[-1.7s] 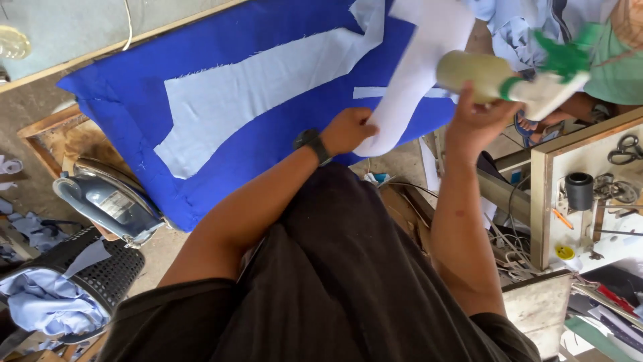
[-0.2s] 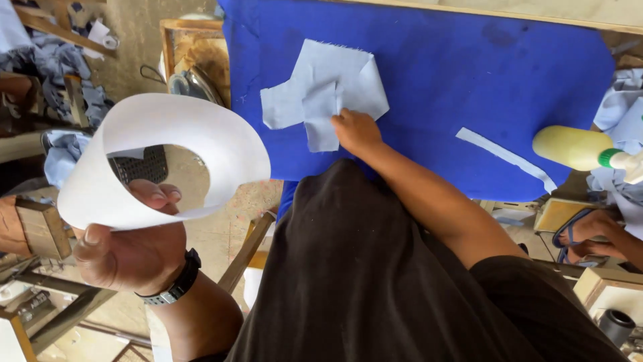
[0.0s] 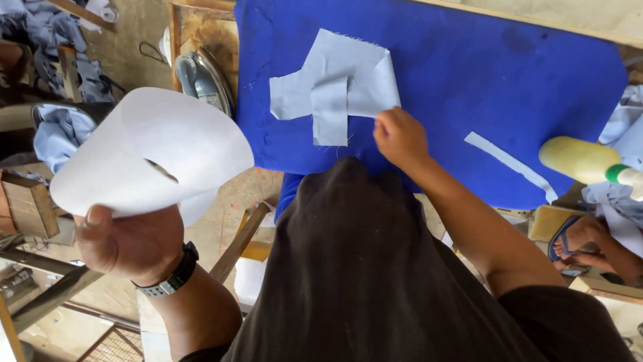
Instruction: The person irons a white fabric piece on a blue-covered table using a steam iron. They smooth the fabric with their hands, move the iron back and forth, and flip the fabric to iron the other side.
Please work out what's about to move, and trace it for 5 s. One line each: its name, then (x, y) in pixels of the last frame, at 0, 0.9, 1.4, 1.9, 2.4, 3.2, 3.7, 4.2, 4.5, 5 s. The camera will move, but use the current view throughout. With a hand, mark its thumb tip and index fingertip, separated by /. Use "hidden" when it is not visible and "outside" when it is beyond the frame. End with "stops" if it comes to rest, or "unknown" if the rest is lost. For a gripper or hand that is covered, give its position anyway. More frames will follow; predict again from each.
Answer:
white fabric piece: (149, 149) (162, 129) (222, 102) (278, 95) (276, 97) (349, 147) (344, 118) (341, 80) (353, 78) (354, 75)
long light blue fabric piece: (337, 82) (394, 95) (396, 88) (425, 90) (429, 81) (377, 87) stops
left hand: (94, 212)/(72, 151) (116, 180)/(103, 131) (204, 135)/(202, 117) (298, 103)/(303, 96) (302, 104)/(306, 99) (305, 167)/(337, 144) (289, 100)/(289, 97) (258, 101)/(257, 95) (277, 111)/(274, 119) (279, 107)/(275, 117)
right hand: (380, 126)/(381, 129) (561, 106)/(549, 90) (506, 85)/(517, 79) (582, 100)/(590, 91) (530, 98)/(566, 89) (368, 165)/(355, 153) (405, 157)/(396, 142) (453, 86)/(453, 83) (446, 64)/(452, 62) (447, 61)/(455, 58)

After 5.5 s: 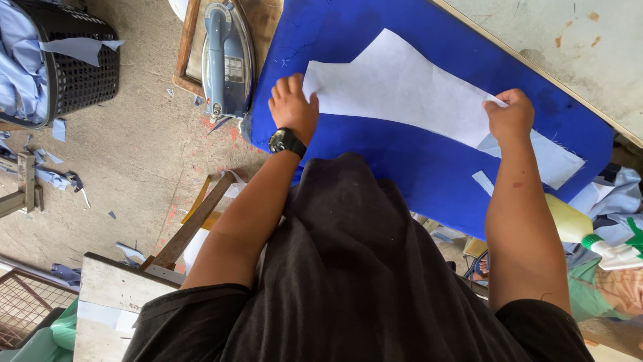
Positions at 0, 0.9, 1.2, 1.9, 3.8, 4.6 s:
blue and chrome iron: (226, 60) (226, 60) (226, 60) (226, 60) (430, 70) (438, 122)
left hand: (317, 96)/(305, 82) (359, 133)/(363, 94) (359, 135)/(363, 95) (356, 136)/(362, 94) (361, 138)/(361, 100) (362, 136)/(365, 98)
right hand: (486, 102)/(495, 100) (495, 108)/(506, 96) (435, 90)/(444, 66) (395, 96)/(422, 69) (476, 49)/(483, 36) (445, 98)/(473, 88)

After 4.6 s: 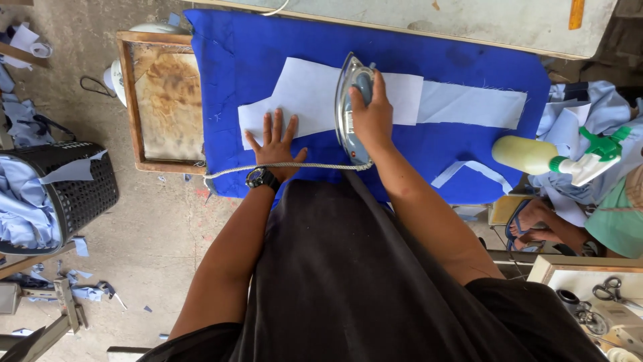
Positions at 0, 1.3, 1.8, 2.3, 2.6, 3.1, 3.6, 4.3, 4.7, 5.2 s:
blue and chrome iron: (357, 111) (311, 104) (272, 125) (252, 138) (248, 140) (223, 138) (222, 133) (247, 143) (268, 106) (339, 113)
left hand: (306, 150)/(294, 116) (268, 139)/(239, 124) (252, 199)/(230, 175) (228, 184)/(223, 180) (209, 180)/(206, 185) (201, 178)/(200, 183) (201, 174)/(201, 177) (217, 161)/(210, 156) (265, 141)/(256, 116) (279, 125)/(256, 104)
right hand: (352, 88)/(375, 70) (298, 83)/(317, 60) (262, 110)/(280, 87) (243, 116)/(266, 97) (239, 122)/(260, 106) (207, 122)/(238, 105) (211, 123)/(234, 103) (234, 133)/(258, 115) (259, 87)/(280, 69) (330, 100)/(351, 84)

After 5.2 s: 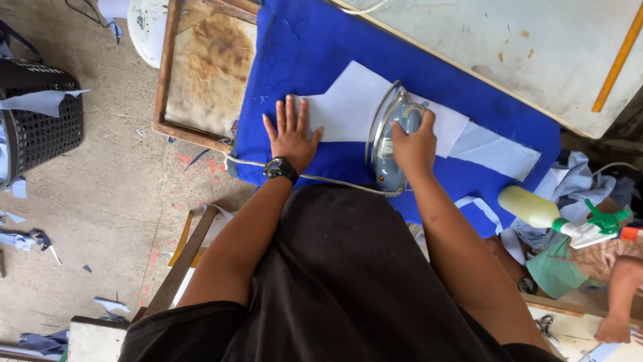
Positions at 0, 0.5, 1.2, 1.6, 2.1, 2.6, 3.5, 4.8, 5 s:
blue and chrome iron: (395, 139) (460, 154) (448, 176) (470, 151) (473, 147) (474, 147) (452, 164) (416, 134) (410, 133)
left hand: (321, 129)/(303, 101) (315, 127)/(287, 103) (289, 115)/(278, 113) (284, 121)/(269, 126) (312, 178)/(294, 177) (283, 205)/(272, 197) (386, 161)/(376, 121) (332, 125)/(300, 106) (315, 121)/(287, 100)
right hand: (391, 124)/(414, 115) (465, 137)/(487, 134) (445, 163)/(467, 156) (479, 131)/(501, 130) (488, 123)/(505, 128) (488, 123)/(507, 124) (458, 144)/(474, 144) (415, 113)/(436, 107) (412, 107)/(439, 94)

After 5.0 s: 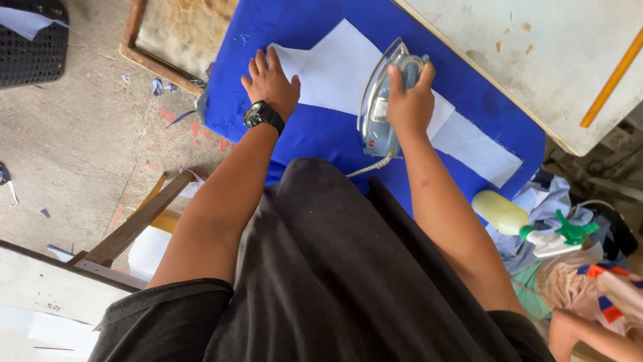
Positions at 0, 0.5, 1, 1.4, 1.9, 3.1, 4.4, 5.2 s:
blue and chrome iron: (388, 101) (374, 106) (358, 66) (334, 87) (344, 59) (310, 71) (272, 63) (262, 73)
left hand: (295, 77)/(268, 48) (285, 63)/(265, 49) (285, 62)/(273, 46) (288, 55)/(297, 48) (280, 56)/(287, 61) (283, 78)/(281, 84) (255, 89)/(263, 94) (232, 85)/(239, 94)
right hand: (392, 68)/(424, 64) (363, 96)/(389, 91) (348, 51)/(378, 49) (324, 77)/(351, 83) (339, 43)/(366, 46) (302, 65)/(331, 60) (260, 55)/(290, 42) (252, 76)/(280, 46)

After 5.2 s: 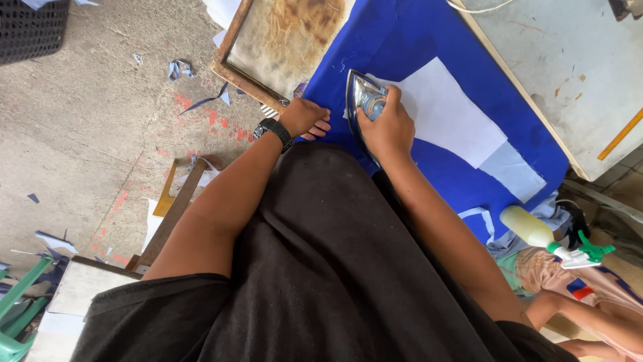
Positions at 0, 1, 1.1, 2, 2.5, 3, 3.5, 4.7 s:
blue and chrome iron: (369, 111) (377, 120) (374, 112) (367, 121) (383, 97) (377, 101) (370, 99) (447, 129)
left hand: (327, 114)/(329, 120) (330, 112)/(330, 120) (329, 112)/(330, 119) (328, 110)/(329, 119) (329, 106)/(328, 121) (324, 109)/(327, 121) (324, 110)/(327, 121) (356, 98)/(350, 95)
right hand: (359, 112)/(390, 88) (365, 121)/(393, 109) (361, 109)/(392, 102) (355, 121)/(387, 113) (375, 79)/(403, 78) (382, 81)/(415, 71) (371, 83)/(402, 78) (446, 109)/(469, 103)

